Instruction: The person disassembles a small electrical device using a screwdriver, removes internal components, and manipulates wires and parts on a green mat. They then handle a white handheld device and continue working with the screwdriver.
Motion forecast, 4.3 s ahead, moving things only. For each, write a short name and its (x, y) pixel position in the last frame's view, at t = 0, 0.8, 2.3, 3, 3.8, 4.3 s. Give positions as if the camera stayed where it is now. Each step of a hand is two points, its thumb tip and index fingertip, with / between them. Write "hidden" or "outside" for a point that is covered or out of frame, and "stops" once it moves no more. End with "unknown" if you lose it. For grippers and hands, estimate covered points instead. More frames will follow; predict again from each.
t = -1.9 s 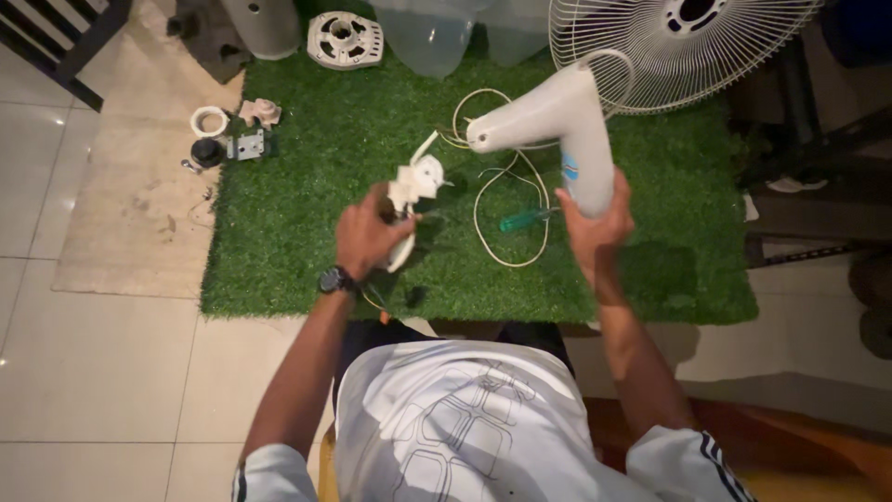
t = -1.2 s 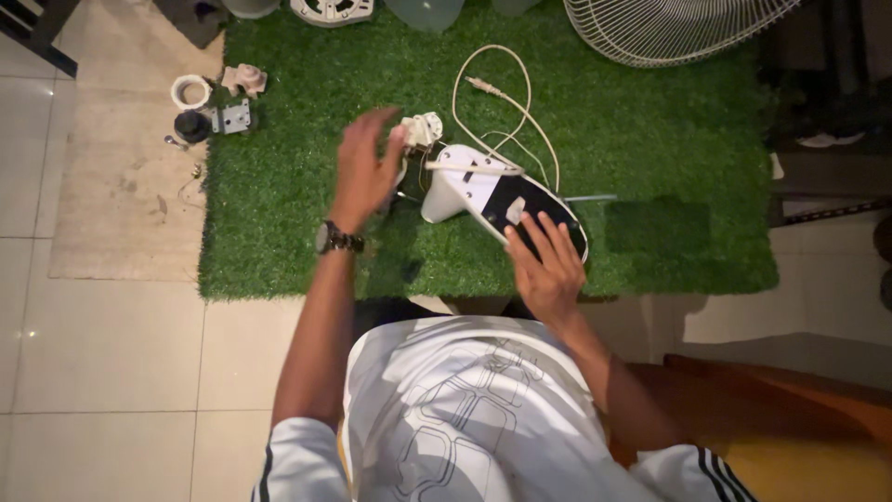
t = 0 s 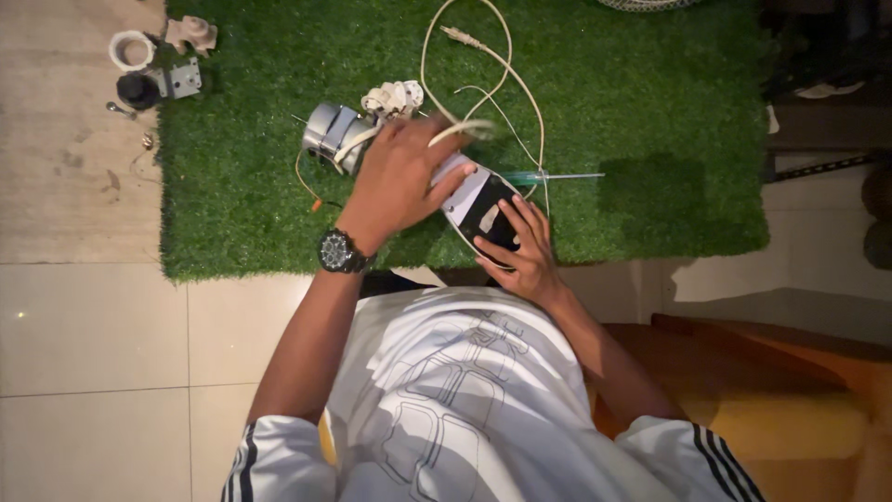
white power cord with plug: (443, 119) (325, 56) (393, 66) stops
green-handled screwdriver: (544, 177) (544, 177) (557, 128) (530, 150) (504, 165) (497, 162)
left hand: (457, 157)/(459, 122) (248, 81)/(220, 89) (458, 208)/(443, 149) (459, 201)/(447, 150) (451, 175)/(450, 148) (451, 173)/(450, 147)
right hand: (480, 262)/(477, 243) (482, 259)/(478, 236) (553, 115)/(563, 92) (540, 190)/(514, 165) (531, 185)/(549, 161) (528, 183)/(548, 159)

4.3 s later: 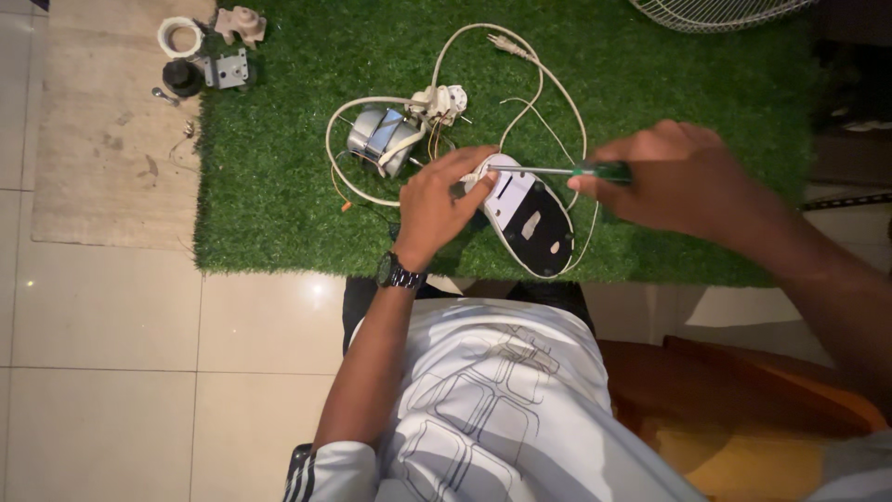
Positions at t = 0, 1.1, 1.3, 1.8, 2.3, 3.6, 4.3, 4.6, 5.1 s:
green-handled screwdriver: (571, 172) (562, 165) (563, 168) (560, 168) (554, 171) (552, 168) (556, 168) (561, 173) (567, 178)
left hand: (495, 175)/(496, 149) (506, 179)/(502, 145) (508, 181)/(504, 147) (507, 180)/(503, 145) (507, 177)/(503, 142) (511, 185)/(505, 149) stops
right hand: (576, 190)/(596, 167) (579, 186)/(590, 177) (606, 186)/(600, 170) (567, 193)/(556, 174) (593, 198)/(581, 180) (605, 183)/(570, 153) (615, 192)/(573, 166) (589, 202)/(589, 177) (596, 207)/(588, 176)

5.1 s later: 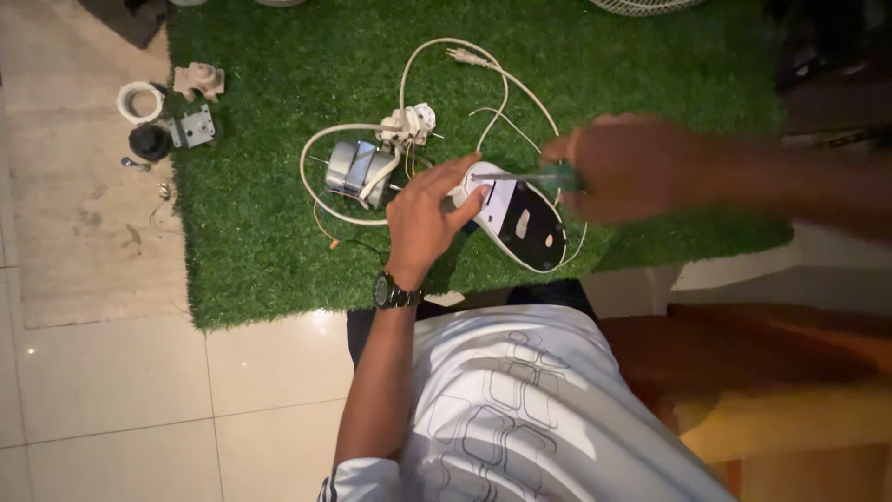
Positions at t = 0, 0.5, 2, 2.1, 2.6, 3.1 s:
green-handled screwdriver: (538, 177) (524, 174) stops
right hand: (570, 202)/(558, 172) (567, 192)/(550, 179) (542, 201)/(522, 185) (538, 203)/(518, 181) (540, 192)/(528, 178) (565, 205)/(550, 166)

